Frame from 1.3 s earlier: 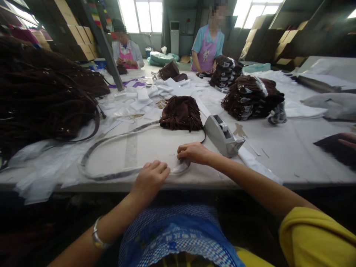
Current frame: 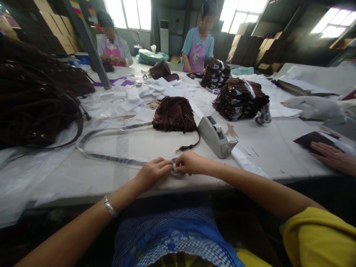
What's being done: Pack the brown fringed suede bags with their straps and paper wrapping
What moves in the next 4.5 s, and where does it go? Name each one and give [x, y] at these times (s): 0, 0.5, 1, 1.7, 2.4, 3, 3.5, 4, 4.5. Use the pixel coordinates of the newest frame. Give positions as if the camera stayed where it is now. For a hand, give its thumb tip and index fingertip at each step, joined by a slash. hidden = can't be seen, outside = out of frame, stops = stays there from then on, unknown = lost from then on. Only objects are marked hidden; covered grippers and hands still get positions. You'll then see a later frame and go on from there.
plastic-wrapped long strap: [92, 155] [89, 153] [84, 159] [86, 151] [87, 153] [90, 152] [95, 156] [100, 166] [107, 173]
left hand: [168, 170]/[173, 169] [165, 174]/[169, 174] [160, 172]/[165, 171] [167, 169]/[171, 168] [171, 170]/[174, 168] [168, 169]/[169, 170] [166, 169]/[173, 169] [170, 175]/[177, 170] [176, 176]/[175, 170]
right hand: [176, 171]/[178, 173] [177, 164]/[176, 165] [179, 167]/[181, 168] [181, 163]/[174, 161] [183, 165]/[177, 166] [183, 169]/[175, 169] [184, 169]/[178, 173] [180, 172]/[178, 175] [182, 176]/[177, 173]

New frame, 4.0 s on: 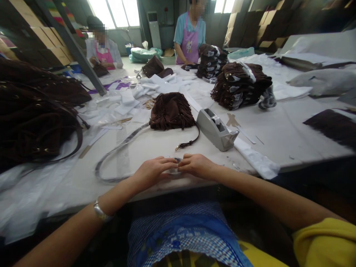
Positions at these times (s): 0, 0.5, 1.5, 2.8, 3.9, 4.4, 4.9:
brown fringed suede bag: [171, 111] [171, 111] [171, 111] [171, 111] [171, 111] [167, 119] [163, 119]
plastic-wrapped long strap: [99, 174] [107, 180] [133, 176] [170, 171] [163, 166] [160, 165] [158, 168]
left hand: [171, 175]/[177, 169] [177, 175]/[176, 169] [173, 178]/[172, 175] [167, 179]/[172, 172] [163, 174]/[164, 173] [161, 176]/[158, 171] [139, 173]/[142, 172]
right hand: [181, 171]/[179, 173] [183, 174]/[178, 171] [181, 174]/[174, 173] [181, 173]/[176, 176] [172, 173]/[166, 170] [168, 174]/[164, 172] [164, 176]/[163, 173]

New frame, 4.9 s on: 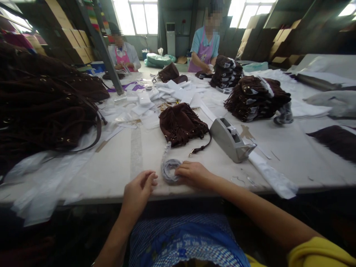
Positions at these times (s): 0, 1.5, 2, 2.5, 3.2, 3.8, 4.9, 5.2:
brown fringed suede bag: [182, 124] [180, 132] stops
plastic-wrapped long strap: [171, 171] [168, 175] [164, 172] [161, 170] [162, 172] [159, 172] [163, 171] [163, 170]
piece of clear tape: hidden hidden [256, 151] [262, 138] [165, 174] [152, 176] [160, 183] [157, 182]
right hand: [178, 180]/[176, 176] [165, 191]/[166, 192] [257, 152]/[252, 151] [267, 143]/[265, 144] [168, 176]/[166, 177] [159, 178]/[155, 183] [163, 184]/[159, 181] [160, 183]/[161, 181]

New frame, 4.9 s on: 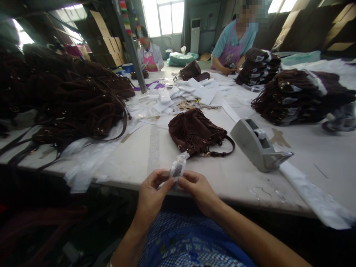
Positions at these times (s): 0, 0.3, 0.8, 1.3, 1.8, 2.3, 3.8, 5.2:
plastic-wrapped long strap: [178, 168] [178, 166] [177, 167] [179, 164] [182, 162] [175, 164] [175, 161] [184, 167]
piece of clear tape: [175, 179] [172, 177] [172, 176] [172, 173] [178, 171] hidden hidden hidden
piece of clear tape: hidden hidden hidden hidden hidden hidden [262, 168] [187, 177]
left hand: [174, 178]/[170, 173] [173, 178]/[170, 175] [171, 178]/[171, 176] [172, 180]/[173, 169] [176, 181]/[176, 168] [181, 174]/[172, 166] [180, 172]/[173, 166] [187, 181]/[181, 172]
right hand: [177, 180]/[174, 177] [175, 178]/[176, 177] [175, 178]/[179, 180] [175, 174]/[177, 178] [181, 174]/[179, 175] [196, 171]/[191, 169] [270, 168]/[264, 170] [194, 178]/[191, 186]

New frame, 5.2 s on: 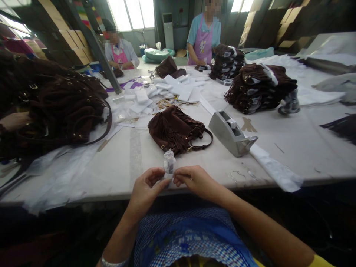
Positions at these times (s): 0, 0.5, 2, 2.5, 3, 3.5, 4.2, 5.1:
plastic-wrapped long strap: [169, 166] [168, 168] [136, 132] stops
left hand: [169, 180]/[164, 173] [171, 182]/[165, 173] [163, 184]/[167, 174] [135, 179]/[137, 177] [84, 168]/[88, 166] [34, 162]/[33, 167] [30, 165]/[27, 166] [16, 187]/[4, 196]
right hand: [175, 176]/[174, 184] [173, 177]/[168, 178] [169, 182]/[167, 179] [137, 184]/[130, 181] [136, 180]/[137, 185] [134, 177]/[138, 183] stops

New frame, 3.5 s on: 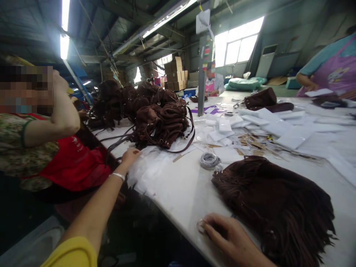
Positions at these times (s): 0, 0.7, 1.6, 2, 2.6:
bunch of translucent plastic sleeves: [149, 169] [149, 169] [149, 169] [149, 171] [173, 173]
left hand: [143, 150]/[141, 152] [141, 151]/[139, 150] [132, 162]/[126, 164] [148, 154]/[146, 151] [170, 159]/[171, 161]

